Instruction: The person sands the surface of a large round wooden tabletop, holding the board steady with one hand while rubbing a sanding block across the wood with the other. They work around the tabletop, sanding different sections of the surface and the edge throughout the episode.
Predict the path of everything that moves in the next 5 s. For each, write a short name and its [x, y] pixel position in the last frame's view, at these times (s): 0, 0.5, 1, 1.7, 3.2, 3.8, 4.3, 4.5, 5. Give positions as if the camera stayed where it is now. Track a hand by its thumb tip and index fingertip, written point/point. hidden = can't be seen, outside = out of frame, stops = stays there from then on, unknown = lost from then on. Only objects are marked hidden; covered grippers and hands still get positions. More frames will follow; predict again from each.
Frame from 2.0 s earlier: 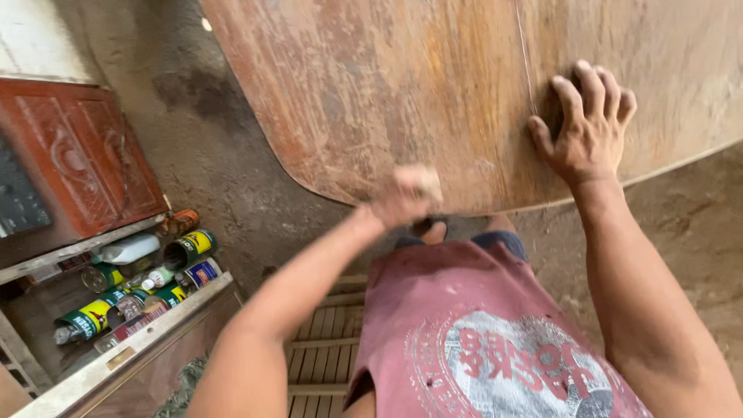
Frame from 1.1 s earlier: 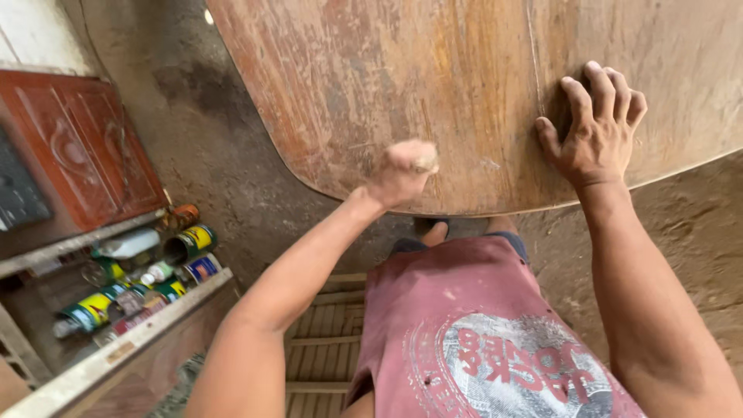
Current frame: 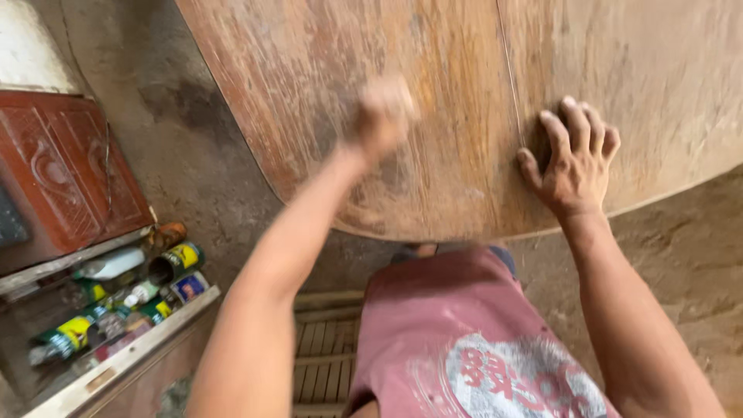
wooden-handled sanding/scraping tool: [403, 104] [386, 68] [379, 93] [418, 170] outside [435, 172] [421, 83] outside [432, 178]
left hand: [413, 87]/[408, 95] [404, 67]/[398, 88] [385, 97]/[386, 118] [431, 199]/[421, 190] [283, 132]/[275, 161] stops
right hand: [522, 155]/[549, 123] [522, 155]/[546, 122] [528, 156]/[550, 125] [528, 151]/[552, 118] outside [418, 140]/[409, 135] [405, 84]/[398, 78] [386, 20]/[382, 12] [403, 135]/[400, 130]

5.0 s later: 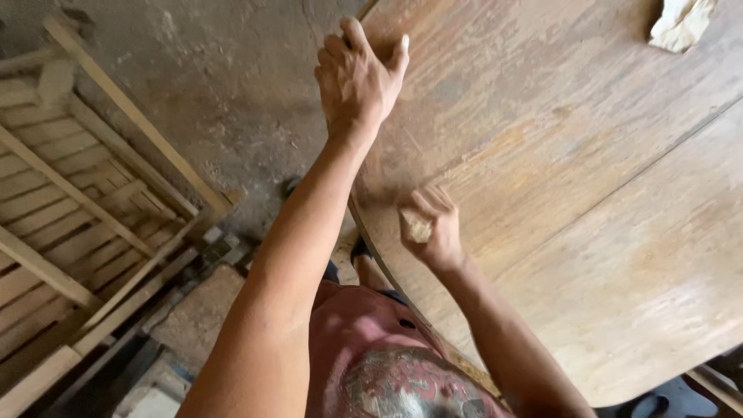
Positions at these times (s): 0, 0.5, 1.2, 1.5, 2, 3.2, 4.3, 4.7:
wooden-handled sanding/scraping tool: [416, 222] [596, 124] [549, 145] [526, 153] [489, 171] [554, 123] [682, 59] [654, 55]
right hand: [442, 175]/[448, 172] [541, 123]/[551, 120] [503, 147]/[506, 145] [497, 149]/[499, 147] [488, 153]/[489, 151] [551, 107]/[552, 102] [642, 65]/[647, 58] [613, 61]/[616, 55]

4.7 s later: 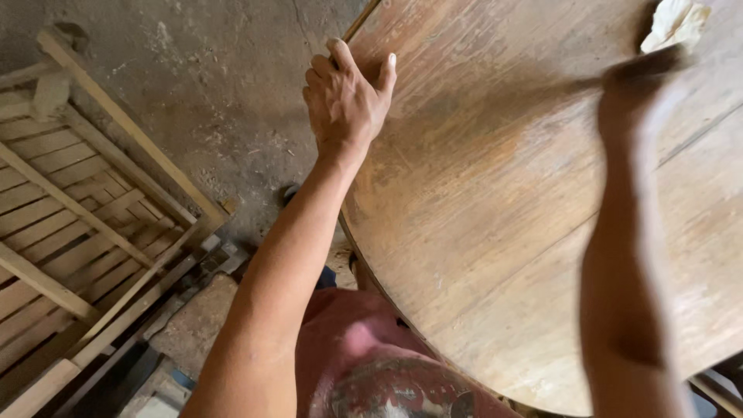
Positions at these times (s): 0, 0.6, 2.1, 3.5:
wooden-handled sanding/scraping tool: [644, 67] [487, 155] [498, 138] [513, 116]
right hand: [604, 72]/[607, 66] [501, 131]/[501, 124] [504, 122]/[505, 113] [520, 99]/[519, 90]

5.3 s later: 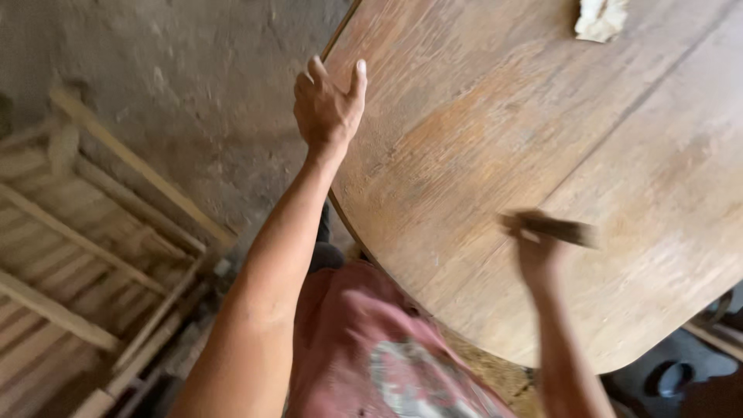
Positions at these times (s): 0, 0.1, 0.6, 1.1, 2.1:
wooden-handled sanding/scraping tool: [551, 228] [590, 255] [500, 366] [466, 279] [519, 313]
left hand: [359, 64]/[311, 57] [365, 67]/[315, 50] [420, 213]/[436, 169] [301, 133]/[275, 106] outside
right hand: [522, 225]/[513, 220] [546, 239]/[545, 234] [468, 338]/[471, 336] [438, 272]/[438, 271] [484, 278]/[491, 280]

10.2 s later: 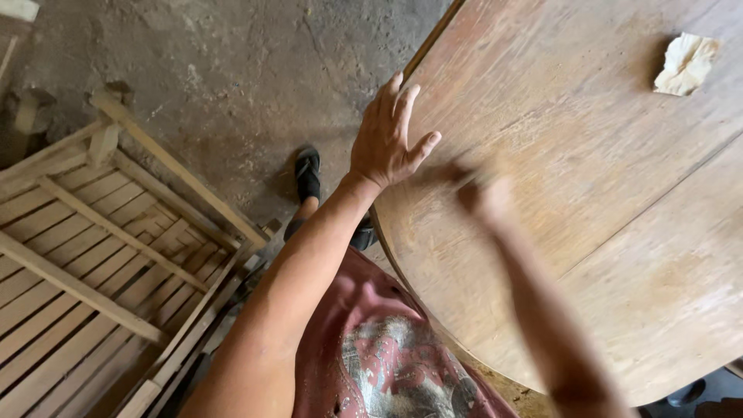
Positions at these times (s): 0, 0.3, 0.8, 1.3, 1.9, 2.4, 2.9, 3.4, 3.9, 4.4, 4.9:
wooden-handled sanding/scraping tool: [474, 172] [462, 190] [552, 120] [479, 218] [404, 229] [438, 125] [479, 110] [465, 131] [549, 58] [501, 127] [502, 122]
left hand: [437, 134]/[413, 82] [438, 134]/[413, 83] [436, 133]/[411, 82] [425, 128]/[403, 79] [402, 220]/[407, 215] [413, 161]/[416, 157] [457, 159]/[446, 147] [484, 133]/[470, 129] [517, 92]/[502, 100] [549, 103]/[539, 107] [572, 80]/[556, 82]
right hand: [499, 138]/[486, 144] [498, 138]/[488, 142] [543, 110]/[534, 113] [434, 213]/[439, 215] [387, 234]/[408, 224] [459, 245]/[487, 256] [454, 249]/[482, 255] stops

